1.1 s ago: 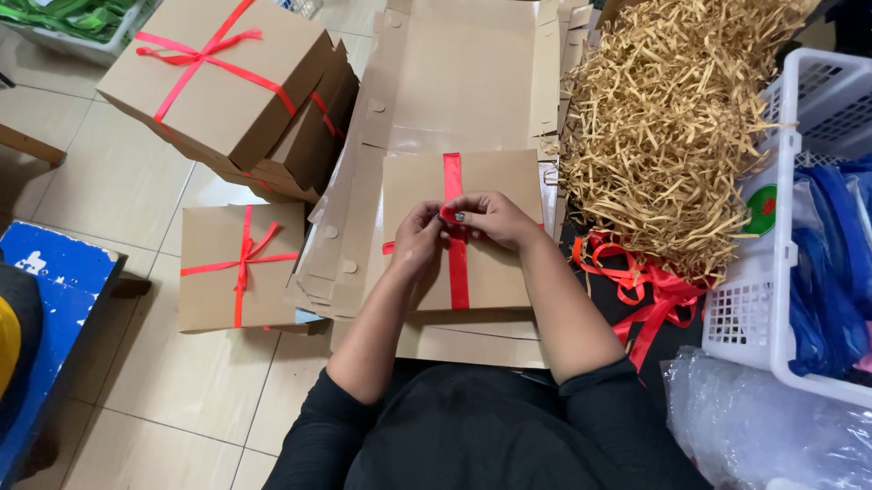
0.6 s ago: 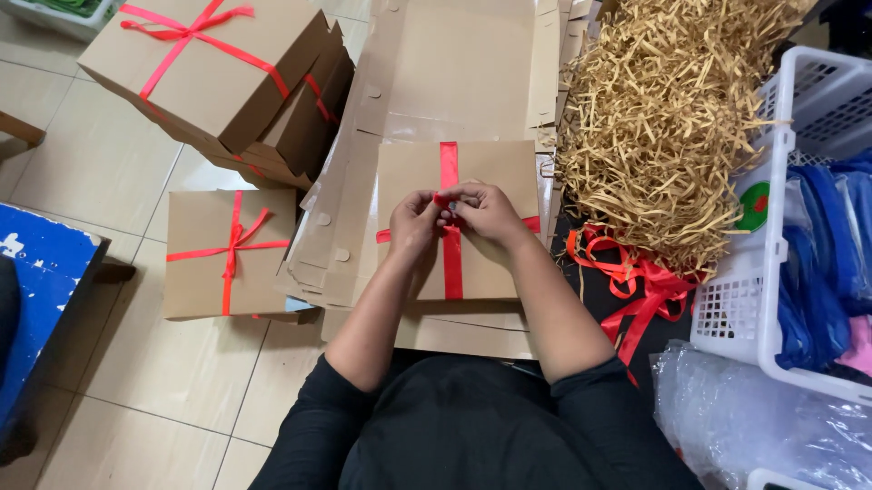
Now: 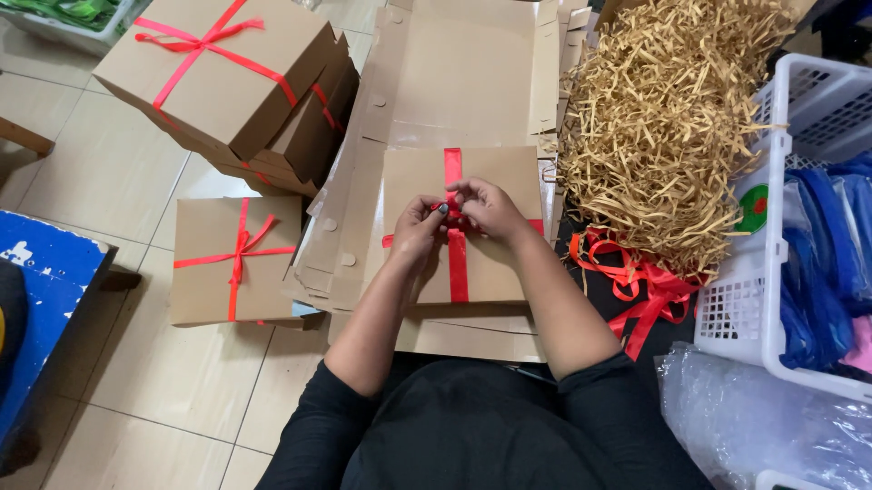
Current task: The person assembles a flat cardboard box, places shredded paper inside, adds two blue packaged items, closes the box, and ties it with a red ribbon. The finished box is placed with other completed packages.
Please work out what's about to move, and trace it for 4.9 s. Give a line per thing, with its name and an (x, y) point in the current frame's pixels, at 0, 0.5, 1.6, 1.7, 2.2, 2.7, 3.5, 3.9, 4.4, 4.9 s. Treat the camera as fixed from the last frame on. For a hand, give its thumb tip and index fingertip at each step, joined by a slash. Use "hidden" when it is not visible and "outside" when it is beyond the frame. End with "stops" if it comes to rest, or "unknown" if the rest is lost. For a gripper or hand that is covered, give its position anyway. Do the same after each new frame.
brown cardboard box: (462, 225) (462, 225) (462, 225) (462, 225) (462, 225) (462, 225) (462, 225) (462, 225) (449, 224) (230, 283)
red ribbon: (454, 216) (454, 222) (458, 221) (457, 222) (462, 220) (461, 221) (460, 221) (458, 226) (445, 228) (221, 291)
left hand: (446, 209)/(445, 204) (443, 209)/(443, 207) (455, 225)/(457, 223) (455, 225)/(458, 224) (457, 226)/(460, 224) (458, 229)/(459, 224) (444, 237)/(446, 232) (388, 256)/(355, 234) (382, 290)/(370, 270) (136, 376)/(139, 363)
right hand: (458, 214)/(440, 190) (450, 211)/(447, 203) (460, 217)/(459, 207) (451, 216)/(460, 199) (463, 206)/(482, 190) (460, 209)/(480, 191) (486, 193)/(500, 185) (562, 238)/(567, 229) (531, 265)/(547, 248) (381, 326)/(376, 292)

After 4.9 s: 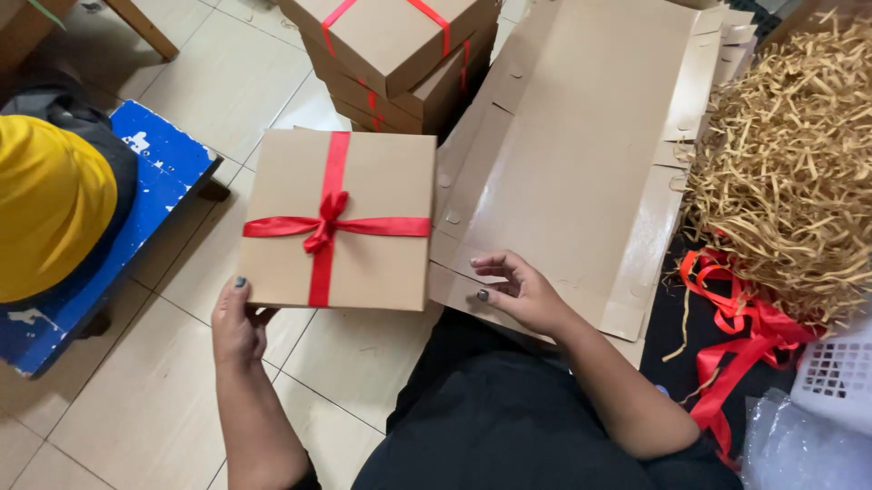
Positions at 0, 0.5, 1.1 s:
brown cardboard box: (339, 219) (321, 201) (330, 198)
red ribbon: (328, 225) (311, 202) (318, 203)
left hand: (243, 281)/(246, 270) (241, 230)/(241, 231) (491, 263)/(490, 222)
right hand: (481, 296)/(481, 262) (556, 292)/(556, 272) (573, 291)/(598, 251)

